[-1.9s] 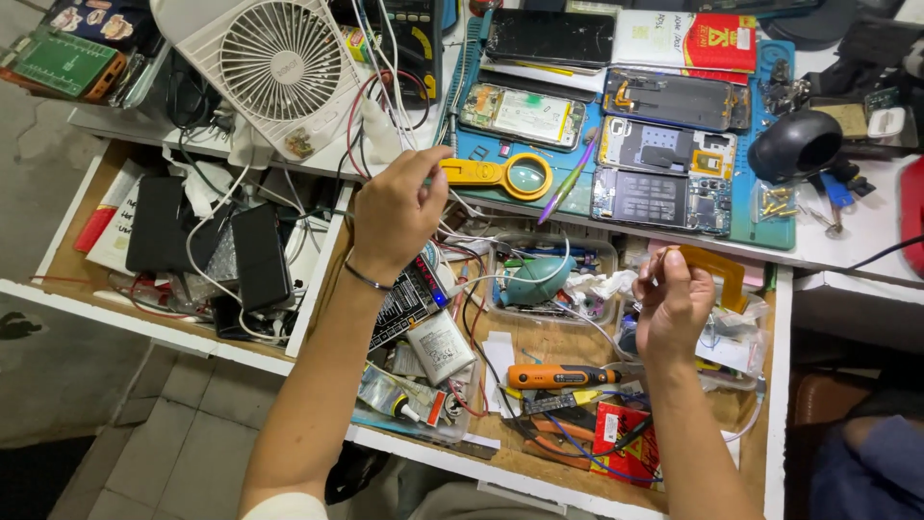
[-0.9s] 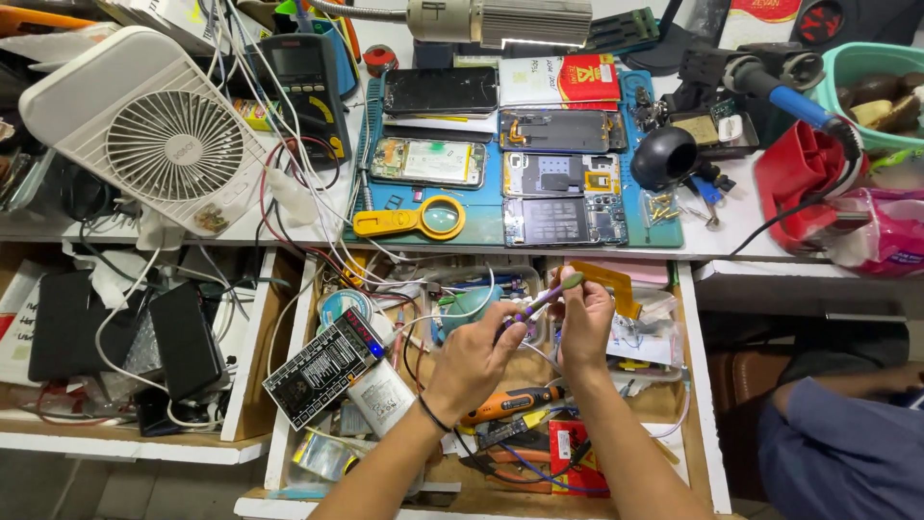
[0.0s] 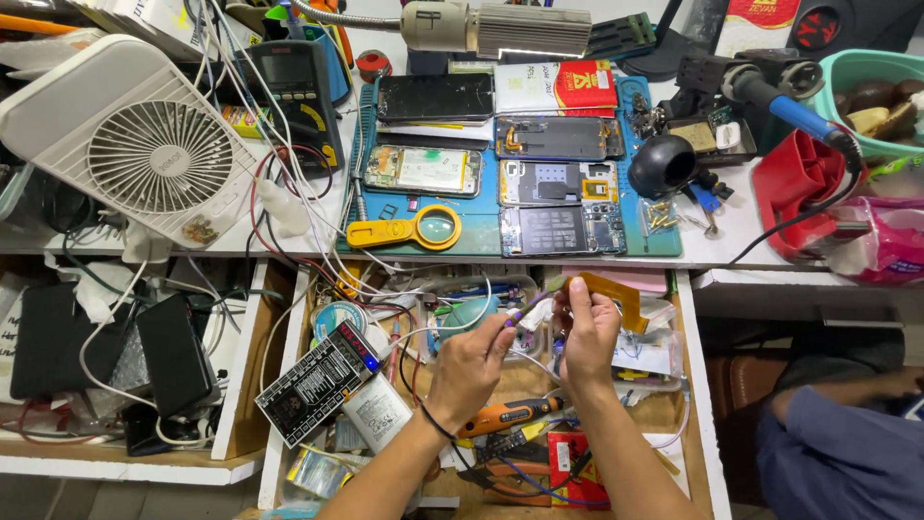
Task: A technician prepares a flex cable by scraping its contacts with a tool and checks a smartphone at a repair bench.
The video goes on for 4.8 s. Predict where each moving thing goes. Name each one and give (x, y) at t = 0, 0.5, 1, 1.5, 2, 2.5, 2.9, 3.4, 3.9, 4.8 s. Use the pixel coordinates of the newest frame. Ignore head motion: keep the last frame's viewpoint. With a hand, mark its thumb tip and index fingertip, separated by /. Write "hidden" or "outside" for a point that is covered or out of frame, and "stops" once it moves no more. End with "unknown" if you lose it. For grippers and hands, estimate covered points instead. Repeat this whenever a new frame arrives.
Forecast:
purple and green toothbrush: (517, 316) (523, 322) (473, 284) (443, 283) (461, 298) (498, 306) (497, 304) (467, 295) (494, 305) (492, 308)
orange flex cable: (615, 296) (615, 295) (554, 296) (496, 329) (517, 331) (545, 318) (535, 324) (526, 322) (536, 330) (532, 333)
left hand: (508, 330)/(512, 329) (518, 333)/(520, 336) (473, 304)/(483, 321) (486, 317)/(463, 312) (505, 321)/(476, 334) (487, 317)/(497, 304) (487, 319)/(497, 302) (479, 314)/(477, 318) (495, 319)/(495, 313) (486, 320)/(492, 302)
right hand: (576, 280)/(557, 292) (576, 276)/(558, 292) (510, 313)/(509, 334) (510, 363)/(508, 378) (520, 303)/(509, 315) (551, 288)/(533, 292) (543, 294)/(528, 303) (535, 296)/(522, 298) stops

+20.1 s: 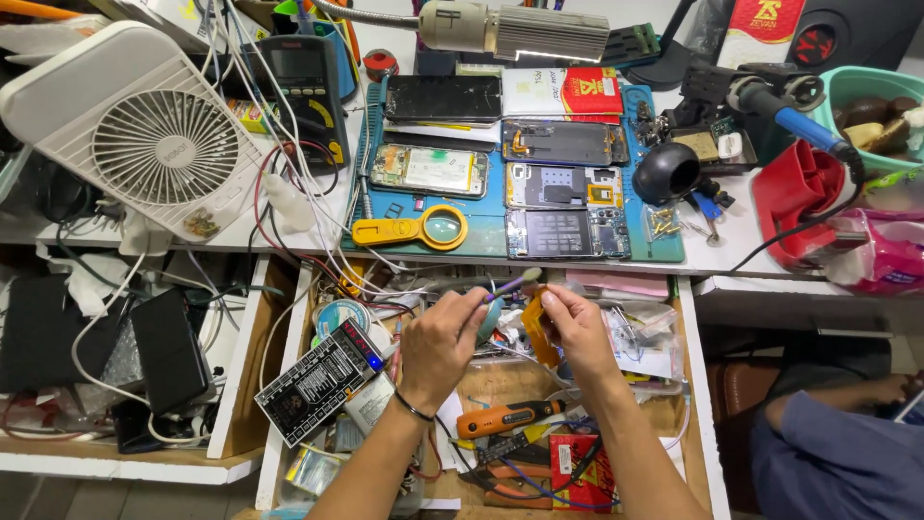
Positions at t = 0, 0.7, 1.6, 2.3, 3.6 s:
orange flex cable: (539, 329) (540, 330) (541, 323) (543, 308) (519, 303)
left hand: (487, 314)/(492, 300) (491, 314)/(495, 298) (487, 313)/(492, 298) (509, 319)/(490, 317) (511, 321)/(496, 313)
right hand: (547, 295)/(528, 289) (547, 295)/(527, 289) (549, 293)/(533, 284) (566, 287)/(552, 269) (527, 303)/(498, 290)

